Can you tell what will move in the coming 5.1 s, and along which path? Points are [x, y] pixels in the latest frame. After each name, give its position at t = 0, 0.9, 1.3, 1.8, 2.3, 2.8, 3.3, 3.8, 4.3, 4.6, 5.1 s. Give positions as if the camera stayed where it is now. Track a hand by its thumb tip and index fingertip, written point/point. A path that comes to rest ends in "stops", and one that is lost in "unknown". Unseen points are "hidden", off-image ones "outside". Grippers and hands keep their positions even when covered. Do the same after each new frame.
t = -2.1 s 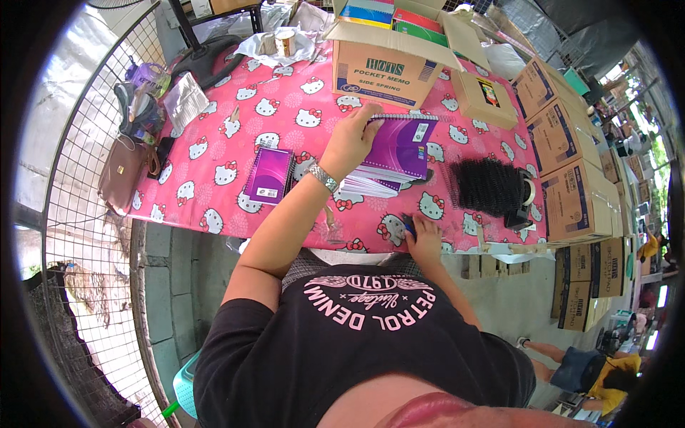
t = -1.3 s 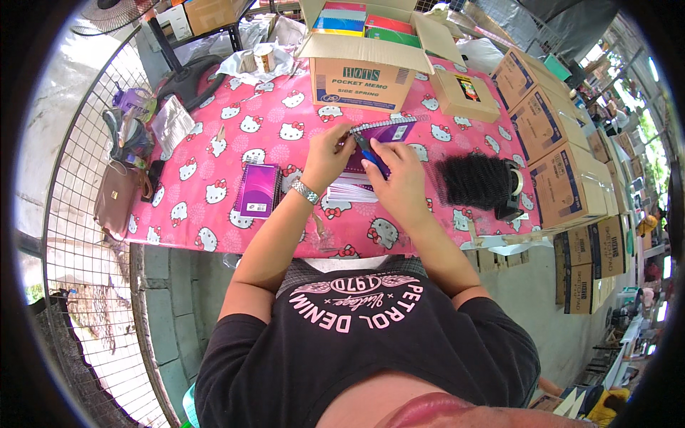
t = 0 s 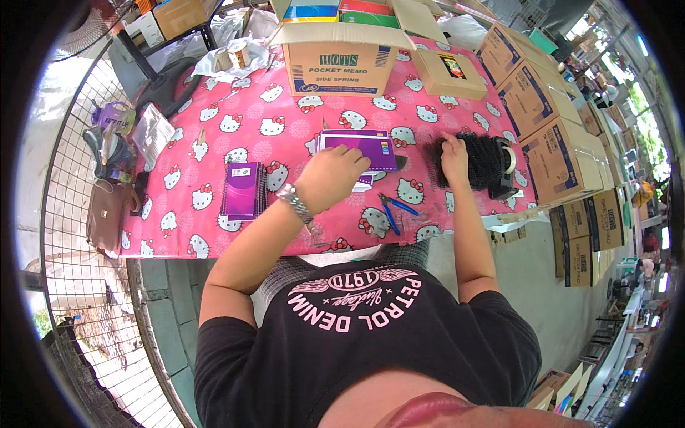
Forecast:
dark gray-green stone: [401, 163] [401, 163] [401, 163] [401, 163] [387, 159] [407, 104] [374, 132] [398, 113] [400, 125] [372, 121] [381, 104]
purple memo notebook: [361, 152] [353, 145] [354, 144] [352, 145] [347, 145] [356, 145] stops
black spiral coil: hidden [398, 139] [397, 140] [391, 134] [375, 135] [375, 133] [373, 134] [371, 135] [370, 135] [361, 129] [365, 127]
left hand: [349, 171]/[359, 160] [371, 140]/[368, 131] [371, 140]/[369, 130] [373, 142]/[376, 125] [373, 144]/[372, 133] [366, 145]/[355, 123] [364, 147]/[354, 123] [369, 146]/[356, 124] [366, 148]/[353, 126] [346, 133]/[334, 119] [347, 130]/[336, 118]
right hand: [440, 141]/[438, 134] [392, 142]/[388, 128] [392, 141]/[388, 132] [396, 140]/[391, 116] [377, 160]/[391, 152] [429, 105]/[403, 100] [397, 135]/[377, 122] [403, 128]/[382, 113] [402, 123]/[377, 124] [390, 106]/[366, 112] [379, 99]/[354, 102]

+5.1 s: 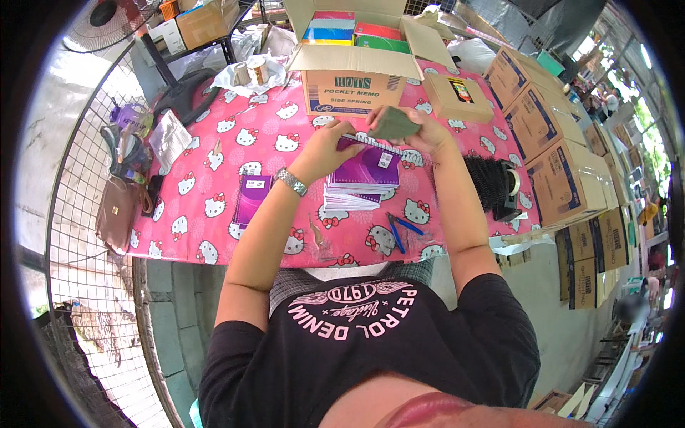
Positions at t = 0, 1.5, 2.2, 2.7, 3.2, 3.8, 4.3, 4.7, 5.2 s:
blue-handled cutting pliers: [399, 226] [358, 167] [403, 225] stops
dark gray-green stone: [394, 125] hidden [405, 176] stops
purple memo notebook: [368, 163] [372, 148] [260, 204] [255, 200] stops
black spiral coil: [378, 147] [372, 134] [318, 168] [275, 197] stops
black spiral coil: hidden hidden hidden hidden [414, 156] [417, 162] [409, 156] [405, 158] [400, 159]
left hand: [361, 149]/[351, 137] [345, 148]/[346, 141] [265, 163]/[263, 158] [356, 185]/[358, 171] [363, 156]/[371, 146] [368, 184]/[364, 174] [375, 158]/[372, 147] [382, 158]/[372, 146] [388, 163]/[386, 149]
right hand: [393, 121]/[369, 123] [360, 179]/[370, 153] [400, 222]/[407, 205] [433, 177]/[436, 173] [409, 159]/[405, 148] [413, 164]/[414, 153] [405, 161]/[401, 146] stops

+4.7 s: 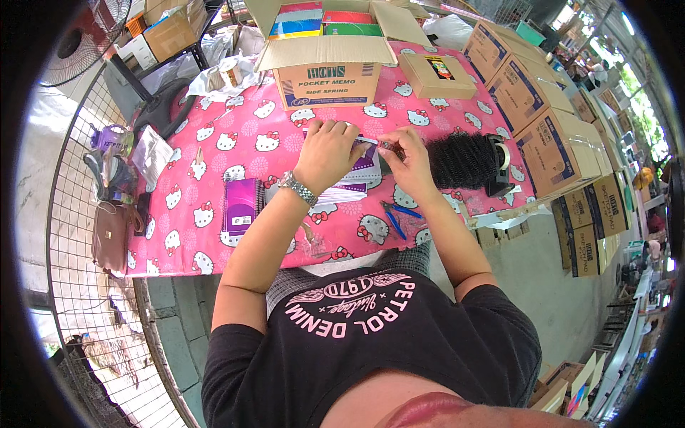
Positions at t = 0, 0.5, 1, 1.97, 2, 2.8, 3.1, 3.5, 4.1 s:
blue-handled cutting pliers: [395, 213] [395, 213] [395, 213] [395, 213] [395, 213] [395, 213] [395, 213] [395, 213] [386, 172]
dark gray-green stone: [385, 165] [385, 165] [384, 131] [387, 133] [373, 134] [359, 127] [355, 120] [388, 165] hidden
purple memo notebook: [347, 151] [340, 151] [339, 152] [350, 152] [350, 152] [348, 154] [349, 153] [343, 140] [346, 136]
black spiral coil: [387, 144] [382, 145] [358, 147] [368, 148] [368, 147] [351, 143] [353, 143] [340, 124] [343, 122]
left hand: [364, 147]/[352, 136] [370, 151]/[366, 137] [361, 153]/[347, 137] [364, 155]/[349, 134] [363, 154]/[349, 133] [342, 146]/[330, 132] [342, 148]/[328, 132] [330, 130]/[321, 125] [326, 131]/[318, 125]
right hand: [383, 149]/[381, 137] [385, 149]/[381, 131] [393, 140]/[381, 123] [414, 136]/[379, 119] [403, 138]/[371, 121] [379, 130]/[350, 119] [376, 128]/[342, 116] [384, 169]/[390, 151] [384, 185]/[395, 156]

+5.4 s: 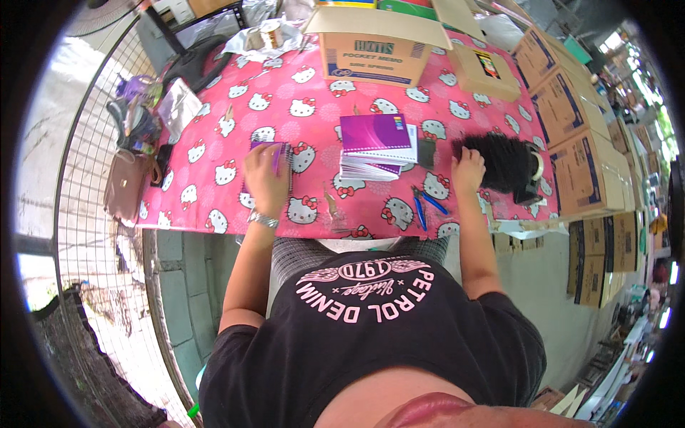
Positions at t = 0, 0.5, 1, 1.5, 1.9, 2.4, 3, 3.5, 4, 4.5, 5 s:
dark gray-green stone: [426, 153] [426, 153] [426, 153] [426, 153] [426, 153] [426, 153] [421, 149] [413, 124] [425, 114] [415, 111] [388, 106]
purple memo notebook: [376, 133] [397, 140] [382, 134] [384, 134] [384, 134] [383, 135] [386, 136] stops
black spiral coil: hidden hidden [439, 128] [424, 131] [423, 130] [423, 128] [414, 139] [406, 135] [405, 131] [401, 127] [395, 121]
left hand: [285, 160]/[280, 149] [383, 144]/[391, 133] [416, 133]/[399, 119] [412, 136]/[402, 121] [410, 138]/[402, 121] [403, 141]/[406, 127] [404, 142]/[408, 130] [399, 141]/[389, 122] [399, 141]/[386, 118] [389, 132]/[378, 113] [375, 123]/[367, 110]
right hand: [453, 159]/[461, 154] [464, 152]/[465, 146] [434, 135]/[431, 121] [428, 135]/[416, 128] [426, 136]/[419, 126] [419, 135]/[417, 123] [406, 164]/[419, 153] [428, 131]/[408, 117] [428, 128]/[407, 114] [422, 116]/[399, 106] [400, 108]/[386, 100]

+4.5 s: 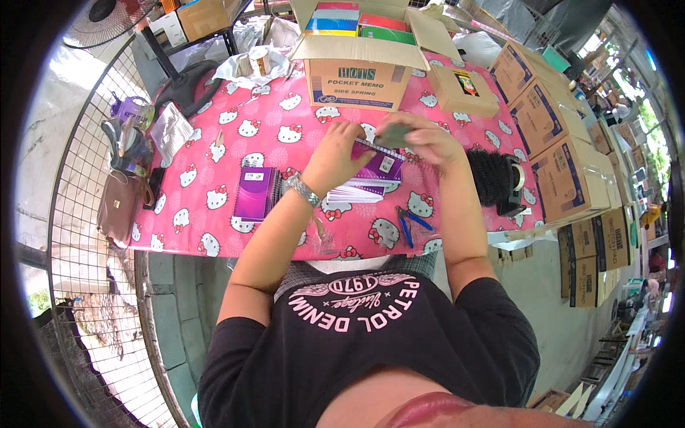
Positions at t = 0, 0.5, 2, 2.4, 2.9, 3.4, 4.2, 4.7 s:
blue-handled cutting pliers: [409, 219] [409, 219] [373, 189] [405, 228] stops
dark gray-green stone: [394, 135] [369, 131] [406, 175] [406, 175] [406, 175] [406, 175] [406, 175] [410, 163]
purple memo notebook: [372, 162] [370, 160] [374, 138] [259, 199] [257, 191] stops
black spiral coil: [381, 150] [375, 145] [377, 135] [274, 196] [277, 189] stops
black spiral coil: hidden hidden hidden hidden hidden [415, 147] [408, 147] [390, 153]
left hand: [371, 156]/[361, 139] [358, 148]/[351, 135] [341, 151]/[346, 140] [259, 167]/[264, 164] [369, 184]/[375, 170] [378, 149]/[376, 137] [393, 160]/[394, 147] [387, 157]/[381, 142]
right hand: [401, 139]/[379, 131] [380, 133]/[368, 125] [378, 187]/[373, 169] [402, 223]/[411, 204] [435, 169]/[436, 166] [417, 155]/[411, 141] [410, 158]/[409, 139] [390, 181]/[395, 167]

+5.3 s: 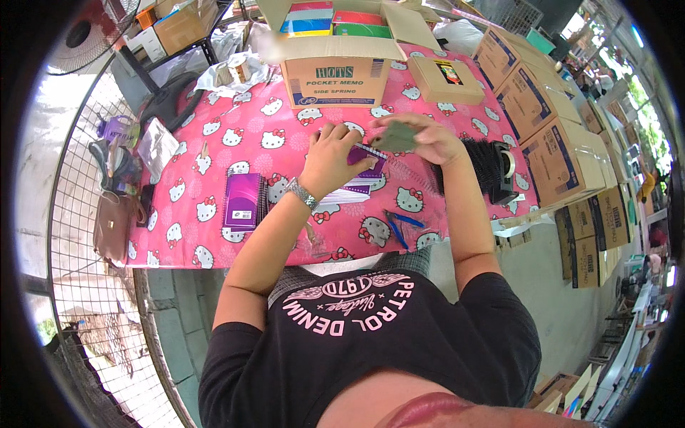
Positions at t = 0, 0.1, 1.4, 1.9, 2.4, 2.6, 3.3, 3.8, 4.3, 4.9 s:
blue-handled cutting pliers: [397, 223] [397, 223] [397, 223] [397, 223] [380, 198] [345, 162] [405, 195] [400, 215] stops
dark gray-green stone: [396, 137] [388, 140] [351, 130] [387, 182] [392, 175] stops
purple memo notebook: [355, 159] [356, 159] [355, 159] [354, 142] [351, 146] [356, 140] [250, 173] [240, 199] stops
black spiral coil: [371, 151] [372, 151] [361, 144] [360, 124] [356, 125] [356, 125] [268, 176] [263, 186] [258, 197] [258, 197]
black spiral coil: hidden hidden hidden hidden hidden hidden hidden hidden [409, 142] [393, 144]
left hand: [370, 161]/[359, 140] [370, 160]/[359, 138] [351, 150]/[337, 136] [335, 139]/[327, 131] [334, 137]/[325, 128] [335, 139]/[328, 131] [239, 184]/[234, 179] [292, 178]/[288, 167] [344, 162]/[352, 153] [364, 146]/[357, 138]
right hand: [420, 136]/[383, 123] [400, 146]/[376, 132] [373, 129]/[347, 125] [382, 186]/[388, 167] [378, 207]/[388, 179] [348, 178]/[356, 145] [398, 202]/[405, 186] [430, 168]/[435, 164] [414, 157]/[408, 139] [389, 149]/[383, 137]

